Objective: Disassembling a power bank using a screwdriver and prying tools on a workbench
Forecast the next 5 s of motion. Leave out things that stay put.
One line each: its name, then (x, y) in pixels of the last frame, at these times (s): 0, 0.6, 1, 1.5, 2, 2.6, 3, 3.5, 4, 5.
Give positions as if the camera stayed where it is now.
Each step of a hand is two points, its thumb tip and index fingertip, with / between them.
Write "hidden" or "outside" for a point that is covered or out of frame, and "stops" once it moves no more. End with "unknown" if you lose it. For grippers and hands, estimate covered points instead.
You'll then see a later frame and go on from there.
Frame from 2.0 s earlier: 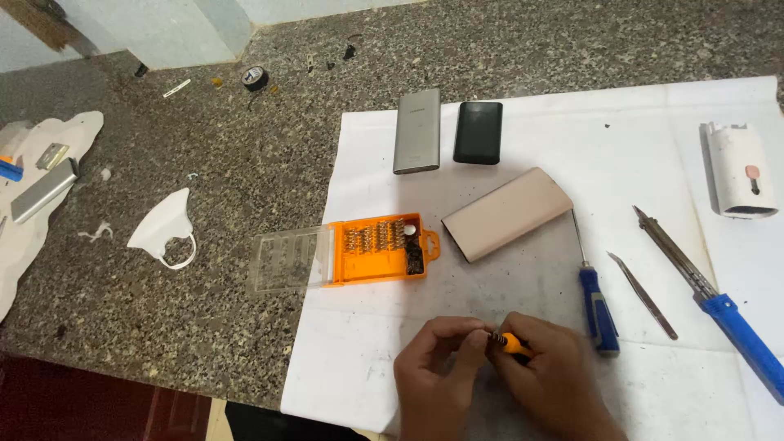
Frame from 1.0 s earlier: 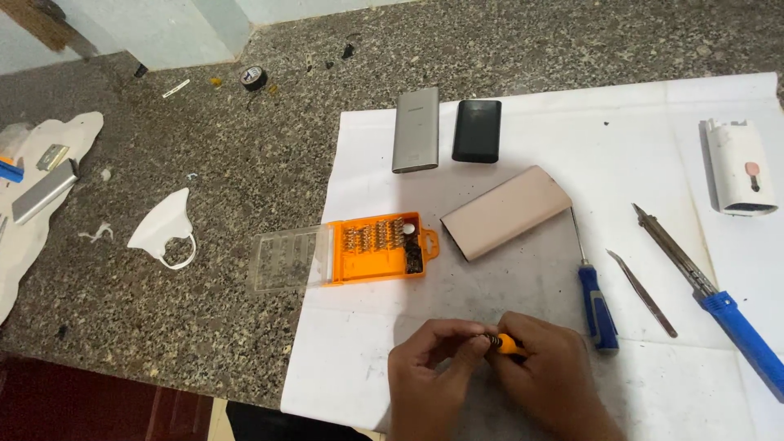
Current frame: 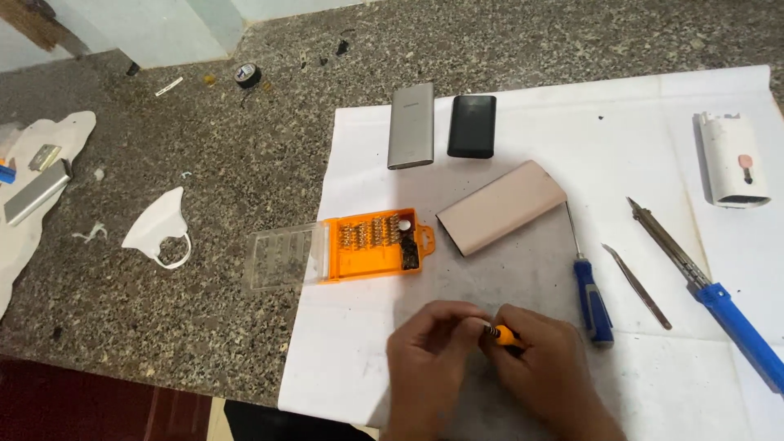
orange and black screwdriver: (508, 338) (511, 338) (529, 325) (583, 301) (628, 191) (588, 159) (590, 154) (588, 152) (584, 153) (548, 160)
pink power bank: (501, 207) (501, 207) (501, 207) (540, 200) (506, 271) (517, 275) stops
small metal screwdriver bit: hidden (488, 326) (503, 304) (556, 243) (554, 243) (512, 225) (515, 224) (516, 222) (513, 222) (495, 226)
left hand: (481, 321)/(480, 319) (480, 330)/(481, 323) (488, 300)/(499, 267) (561, 216)/(528, 159) (528, 282)/(496, 218) (534, 293)/(501, 217) (537, 289)/(498, 215) stops
right hand: (484, 333)/(509, 350) (488, 338)/(500, 347) (490, 325)/(512, 310) (576, 298)/(617, 298) (678, 138)/(664, 100) (667, 58)/(605, 131) (670, 54)/(609, 128) (660, 55)/(604, 127) (656, 48)/(597, 125) (577, 66)/(556, 142)

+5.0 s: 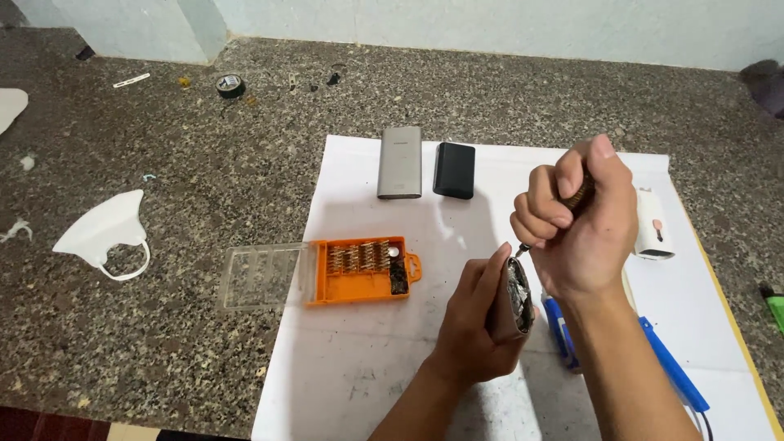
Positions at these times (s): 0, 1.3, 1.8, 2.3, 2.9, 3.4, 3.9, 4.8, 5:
orange and black screwdriver: (566, 206) (563, 199) (575, 204) (567, 199) (571, 204) (562, 198) (569, 199) (584, 201) (587, 209)
small metal screwdriver bit: (517, 255) (515, 254) (520, 254) (517, 255) (522, 256) (517, 255) (521, 254) (531, 257) (533, 257)
left hand: (532, 310)/(503, 247) (531, 308)/(506, 248) (533, 314)/(507, 248) (526, 317)/(508, 247) (528, 318)/(511, 248) (523, 318)/(508, 247) (525, 318)/(510, 248) (530, 320)/(518, 250) (531, 318)/(521, 252)
right hand: (598, 140)/(572, 193) (613, 146)/(570, 165) (626, 151)/(575, 180) (618, 151)/(577, 164) (617, 152)/(567, 181) (600, 158)/(568, 168) (618, 152)/(574, 170) (639, 160)/(590, 167) (631, 161)/(585, 188)

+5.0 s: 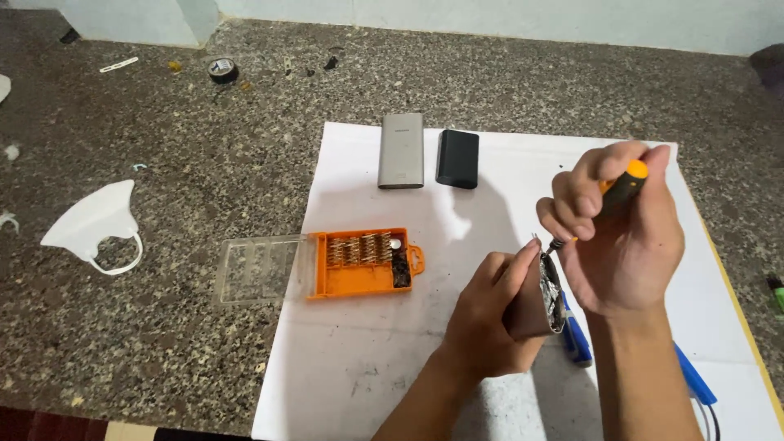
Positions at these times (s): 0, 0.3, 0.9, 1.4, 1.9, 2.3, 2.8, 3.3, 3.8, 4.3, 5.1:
orange and black screwdriver: (609, 200) (625, 203) (658, 224) (671, 334) (614, 335) (592, 344) (558, 366) (552, 369) stops
pink power bank: (538, 296) (539, 297) (534, 298) (509, 300) stops
small metal screwdriver bit: (549, 251) (556, 250) (569, 248) (610, 334) hidden hidden hidden hidden hidden hidden hidden
left hand: (541, 312)/(532, 244) (539, 312)/(532, 246) (535, 314)/(535, 244) (556, 348)/(550, 275) (573, 326)/(570, 328) (400, 287)/(405, 284) (325, 271)/(340, 253) (341, 269)/(339, 231) (334, 271)/(333, 251) (334, 271)/(323, 243) (346, 259)/(340, 274)
right hand: (659, 148)/(607, 178) (729, 179)/(630, 173) (728, 201)/(703, 194) (761, 320)/(696, 321) (686, 325)/(637, 328) (661, 336)/(615, 337) (623, 357)/(575, 355) (615, 357)/(565, 359) stops

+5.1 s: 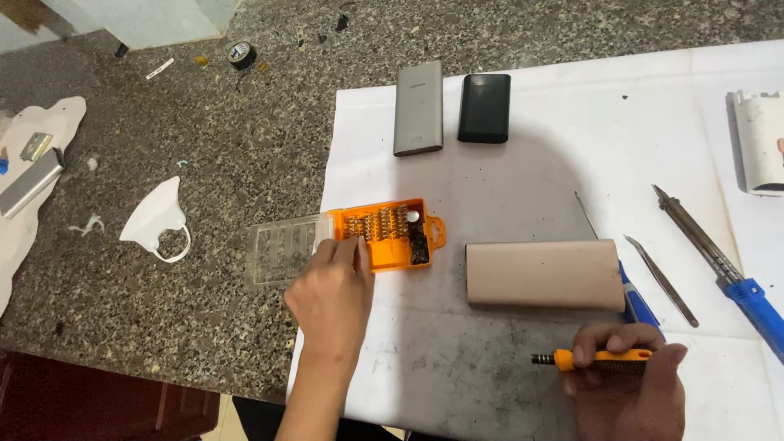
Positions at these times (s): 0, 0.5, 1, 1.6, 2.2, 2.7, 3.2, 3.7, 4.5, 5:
orange and black screwdriver: (592, 360) (595, 359) (593, 358) (590, 357) (591, 356) (591, 355) (591, 354) (589, 353) (564, 341) (562, 341)
left hand: (358, 239)/(354, 255) (355, 247)/(353, 254) (332, 263)/(325, 242) (321, 249)/(320, 221) (353, 249)/(355, 235) (347, 244)/(359, 238) (352, 243)/(349, 245) (342, 237)/(343, 239) (499, 368)/(431, 286) (493, 371)/(426, 289)
right hand: (679, 348)/(611, 347) (684, 343)/(615, 345) (677, 340)/(610, 345) (674, 339)/(606, 344) (671, 338)/(606, 343) (675, 338)/(609, 343) (674, 337)/(607, 344) (671, 336)/(606, 341) (583, 342)/(594, 342) (583, 342)/(590, 343)

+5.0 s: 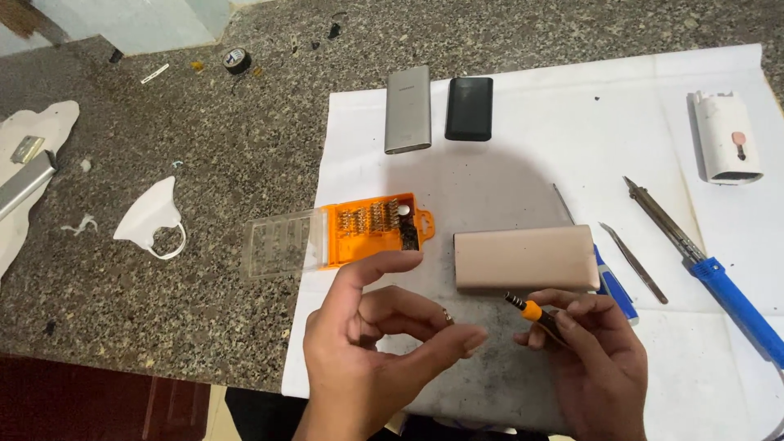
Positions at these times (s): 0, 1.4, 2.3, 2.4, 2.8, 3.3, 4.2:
left hand: (477, 336)/(416, 264) (328, 234)/(329, 225) (338, 244)/(337, 224) (338, 240)/(337, 222) (346, 244)/(337, 228) (354, 245)/(342, 228) (354, 249)/(340, 229)

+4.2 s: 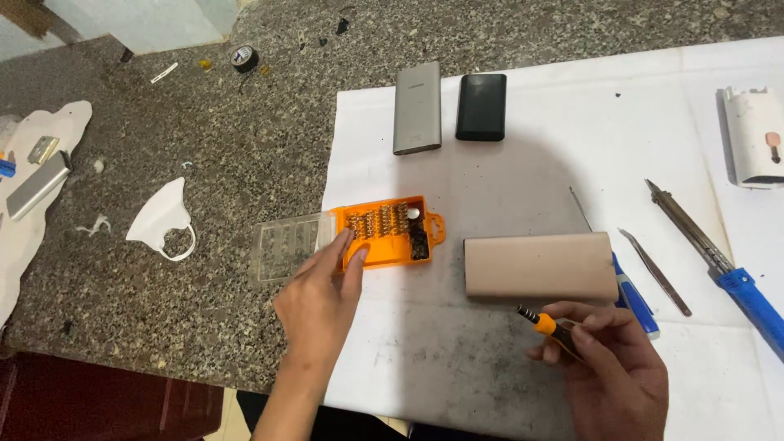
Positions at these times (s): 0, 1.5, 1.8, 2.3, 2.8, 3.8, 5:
left hand: (363, 253)/(348, 232) (360, 224)/(353, 234) (356, 234)/(357, 230) (351, 224)/(360, 209) (346, 217)/(359, 217) (329, 227)/(329, 218) (554, 369)/(540, 340)

